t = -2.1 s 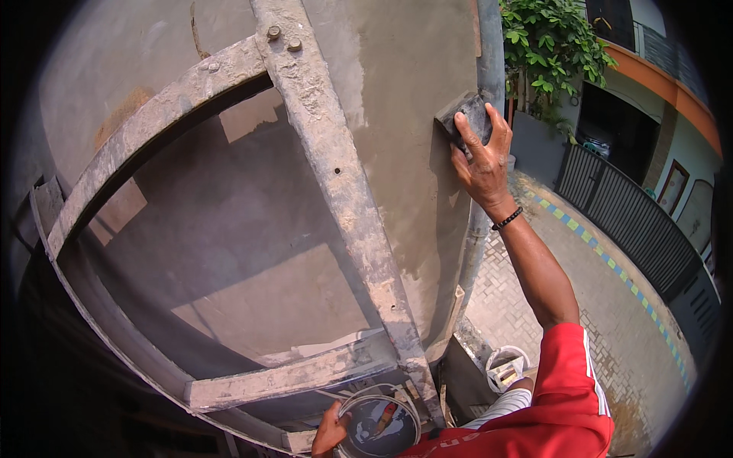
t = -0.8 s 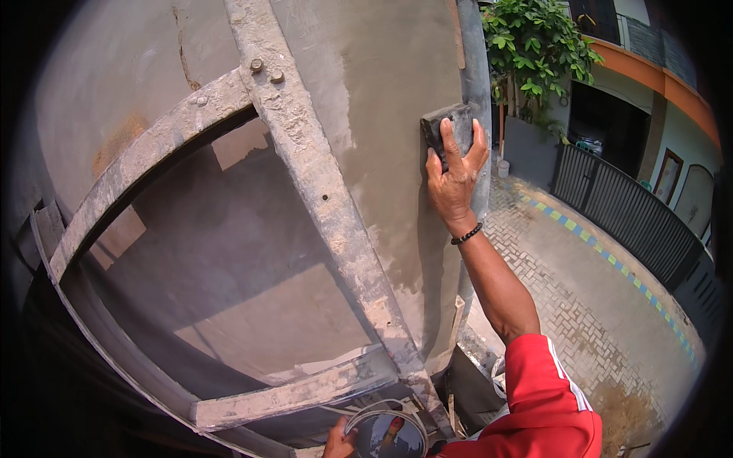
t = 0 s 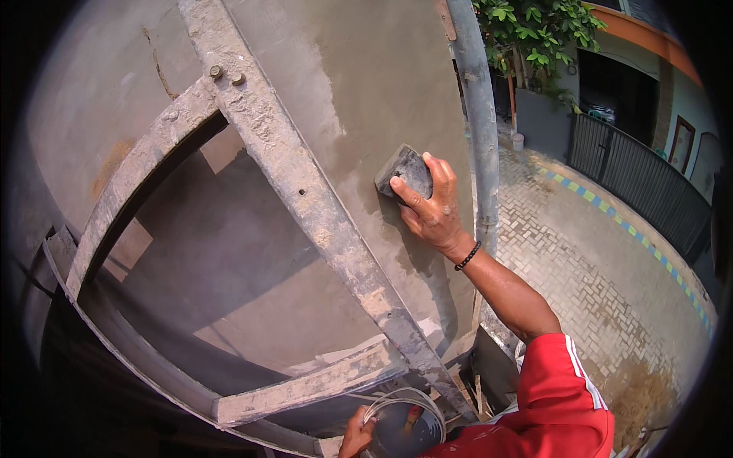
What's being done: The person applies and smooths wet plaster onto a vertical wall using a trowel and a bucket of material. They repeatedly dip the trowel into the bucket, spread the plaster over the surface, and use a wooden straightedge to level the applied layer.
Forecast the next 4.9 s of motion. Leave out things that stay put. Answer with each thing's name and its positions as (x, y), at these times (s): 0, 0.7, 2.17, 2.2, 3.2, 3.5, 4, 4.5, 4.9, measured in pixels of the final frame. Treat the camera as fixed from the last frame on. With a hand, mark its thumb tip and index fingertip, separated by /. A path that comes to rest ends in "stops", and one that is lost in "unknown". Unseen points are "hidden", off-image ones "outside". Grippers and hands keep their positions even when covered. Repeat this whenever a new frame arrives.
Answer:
dark rectangular sponge float: (404, 174) (394, 149) (379, 193) (383, 193) (373, 165) (371, 177) (369, 106) (452, 270) (411, 441)
right hand: (407, 188)/(393, 159) (392, 182)/(369, 163) (383, 216)/(360, 208) (384, 211)/(361, 200) (377, 185)/(349, 165) (377, 191)/(347, 179) (371, 148)/(343, 123) (450, 290)/(448, 265) (420, 450)/(410, 433)

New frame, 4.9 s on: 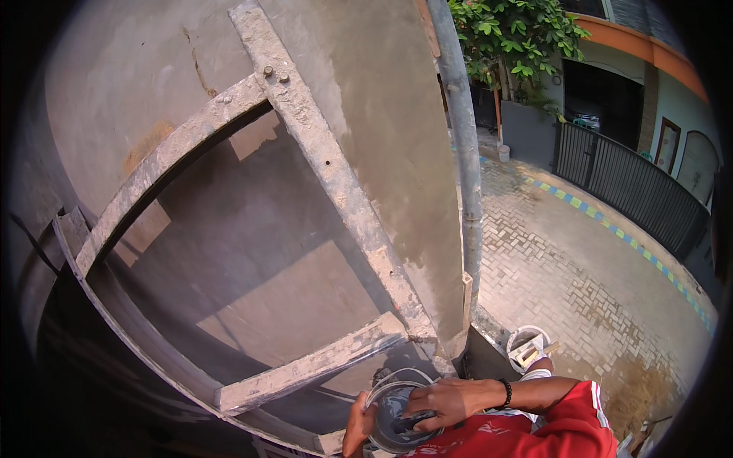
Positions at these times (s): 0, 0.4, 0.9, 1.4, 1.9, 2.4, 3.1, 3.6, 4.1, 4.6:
dark rectangular sponge float: (412, 419) (440, 356) (471, 253) (393, 205) (397, 217) (445, 166) (403, 227) (400, 214) (394, 202) (397, 233)
right hand: (423, 427)/(411, 413) (412, 427)/(418, 420) (470, 263)/(477, 227) (388, 220)/(400, 185) (396, 228)/(402, 194) (429, 189)/(443, 155) (393, 241)/(387, 211) (400, 223)/(397, 192) (400, 211)/(392, 180) (400, 242)/(393, 216)

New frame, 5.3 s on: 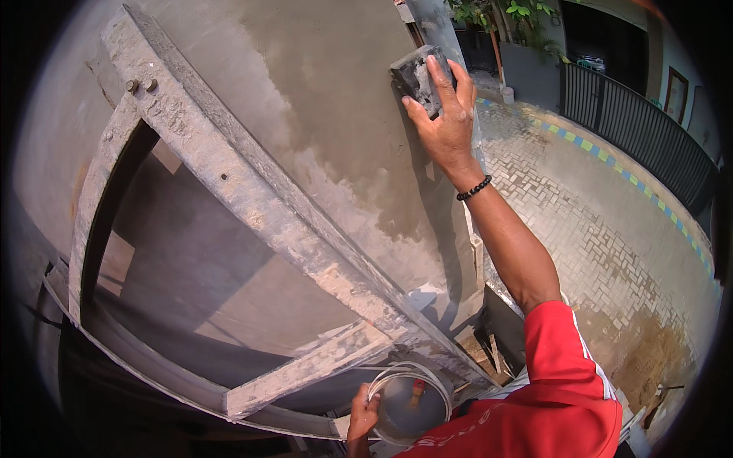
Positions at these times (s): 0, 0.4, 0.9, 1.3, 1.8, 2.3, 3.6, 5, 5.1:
dark rectangular sponge float: (421, 79) (427, 127) (427, 121) (398, 134) (433, 139) (414, 144) (381, 174) (388, 158) (401, 100)
right hand: (401, 122)/(415, 73) (409, 164)/(421, 118) (401, 166)/(416, 124) (385, 176)/(385, 136) (416, 178)/(423, 140) (397, 186)/(407, 147) (390, 195)/(376, 163) (402, 168)/(376, 137) (412, 132)/(393, 92)

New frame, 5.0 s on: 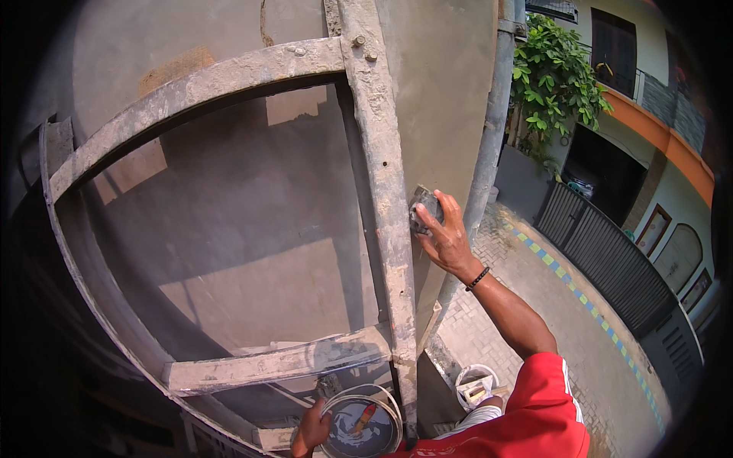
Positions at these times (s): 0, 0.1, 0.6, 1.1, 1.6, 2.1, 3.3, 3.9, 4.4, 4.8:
dark rectangular sponge float: (425, 211) (457, 173) (433, 233) (446, 250) (456, 247) (467, 200) (459, 221) (456, 205) (459, 203) (432, 179)
right hand: (428, 223)/(428, 192) (450, 199)/(459, 166) (436, 248)/(440, 221) (442, 257)/(458, 233) (448, 253)/(466, 231) (450, 212)/(472, 188) (444, 228)/(468, 209) (439, 219)/(464, 198) (432, 217)/(455, 193) (413, 202)/(436, 175)

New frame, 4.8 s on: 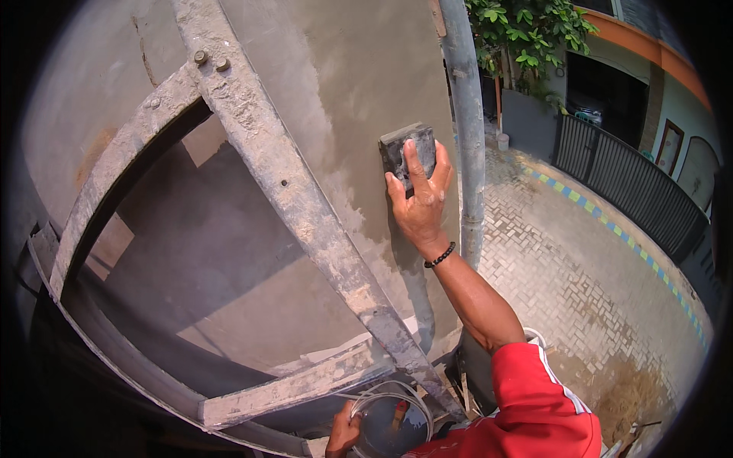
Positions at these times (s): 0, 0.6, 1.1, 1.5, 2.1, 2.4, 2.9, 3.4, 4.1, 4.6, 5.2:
dark rectangular sponge float: (408, 155) (472, 134) (403, 38) (324, 31) (415, 438) (408, 432) (397, 424) outside outside (357, 105) (369, 440)
small gray bucket: (392, 424) (395, 428) (400, 417) (401, 415) (402, 421) (396, 427) (401, 421) (405, 414) (406, 415) (402, 412) (396, 403)
left hand: (361, 412)/(360, 406) (362, 417)/(361, 408) (363, 417)/(363, 408) (363, 416)/(360, 405) (367, 415)/(365, 401) (365, 415)/(365, 405) (368, 412)/(367, 400) (365, 411)/(364, 395) (368, 419)/(370, 406) (366, 413)/(365, 397) (365, 410)/(369, 393)
right hand: (396, 185)/(409, 150) (444, 148)/(465, 115) (387, 64)/(395, 16) (336, 66)/(324, 17) (424, 446)/(395, 424) (407, 441)/(409, 430) (398, 429)/(388, 417) outside (374, 27)/outside (369, 144)/(333, 119) outside/(349, 446)

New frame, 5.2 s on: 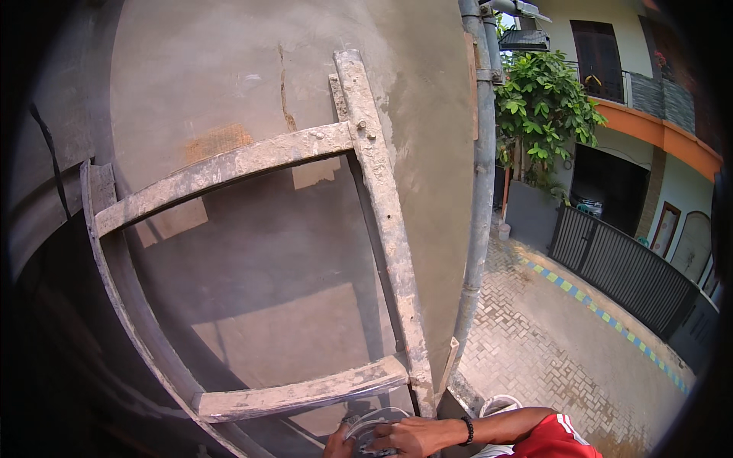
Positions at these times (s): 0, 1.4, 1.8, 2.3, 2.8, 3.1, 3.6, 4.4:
dark rectangular sponge float: (378, 437) (470, 69) (479, 77) (436, 109) (489, 96) (478, 117) (472, 103) (402, 101)
right hand: outside/(357, 445) (466, 81)/(481, 48) (473, 90)/(481, 59) (441, 131)/(434, 98) (487, 112)/(491, 82) (475, 131)/(479, 100) (467, 121)/(471, 91) (399, 129)/(389, 98)

